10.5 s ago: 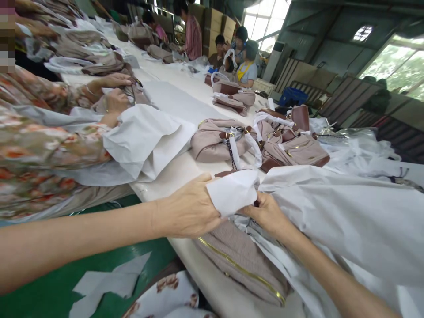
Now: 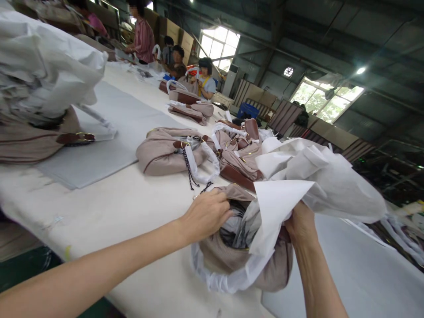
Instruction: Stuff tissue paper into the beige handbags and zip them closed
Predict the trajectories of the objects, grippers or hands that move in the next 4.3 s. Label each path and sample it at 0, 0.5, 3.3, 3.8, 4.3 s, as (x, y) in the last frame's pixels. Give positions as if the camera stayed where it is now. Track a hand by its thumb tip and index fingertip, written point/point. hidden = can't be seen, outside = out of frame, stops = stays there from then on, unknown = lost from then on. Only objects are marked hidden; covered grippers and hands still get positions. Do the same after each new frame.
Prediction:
beige handbag with gold zipper: (245, 247) (245, 251) (224, 212) stops
white tissue paper: (298, 190) (294, 192) hidden hidden (221, 225)
left hand: (230, 214)/(224, 213) (232, 215)/(219, 195) (221, 222)/(216, 220) unknown

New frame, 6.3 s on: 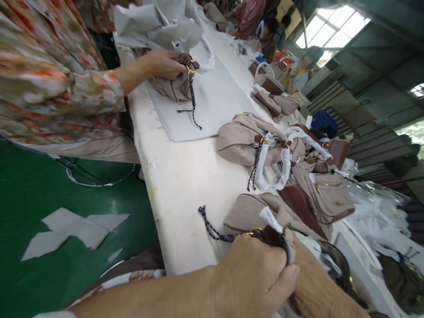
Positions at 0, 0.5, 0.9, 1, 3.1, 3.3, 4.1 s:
beige handbag with gold zipper: (285, 247) (275, 233) (277, 231) (276, 236) (282, 270) (283, 270) (261, 257)
white tissue paper: (315, 256) (305, 241) (298, 230) (297, 227) (294, 267) (293, 280) (275, 243)
left hand: (299, 278)/(281, 286) (279, 257)/(267, 273) (279, 252)/(259, 269) (272, 247)/(251, 264) (286, 246)/(289, 243) (301, 279)/(310, 280) (299, 241)/(283, 230)

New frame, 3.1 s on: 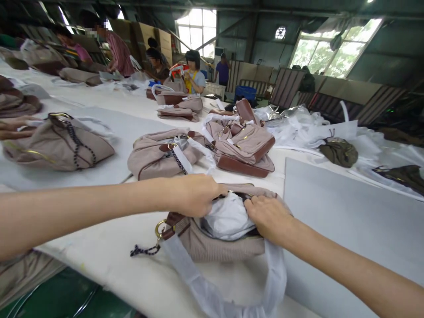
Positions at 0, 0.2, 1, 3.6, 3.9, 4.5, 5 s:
beige handbag with gold zipper: (225, 225) (227, 224) (211, 231) hidden (206, 247) (199, 258) (201, 246)
white tissue paper: (227, 216) (234, 224) (221, 211) hidden (224, 228) (213, 215) (217, 222)
left hand: (208, 210)/(219, 204) (230, 220)/(243, 214) (230, 195)/(221, 198) unknown
right hand: (259, 213)/(249, 211) (259, 215)/(251, 211) (266, 193)/(252, 188) unknown

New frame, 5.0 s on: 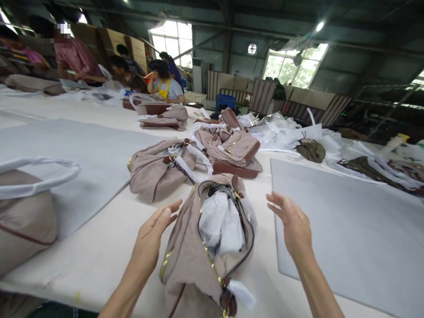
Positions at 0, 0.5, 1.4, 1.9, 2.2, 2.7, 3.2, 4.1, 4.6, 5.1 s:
beige handbag with gold zipper: (209, 247) (194, 238) (183, 247) (216, 233) (213, 237) (220, 231) (206, 245) (195, 249) (193, 245) (196, 243)
white tissue paper: (221, 223) (199, 224) (180, 232) (206, 219) (205, 226) (212, 222) (195, 229) (207, 224) (191, 229) (185, 235)
right hand: (276, 206)/(263, 198) (212, 235)/(221, 207) (233, 186)/(216, 189) (263, 214)/(256, 210) unknown

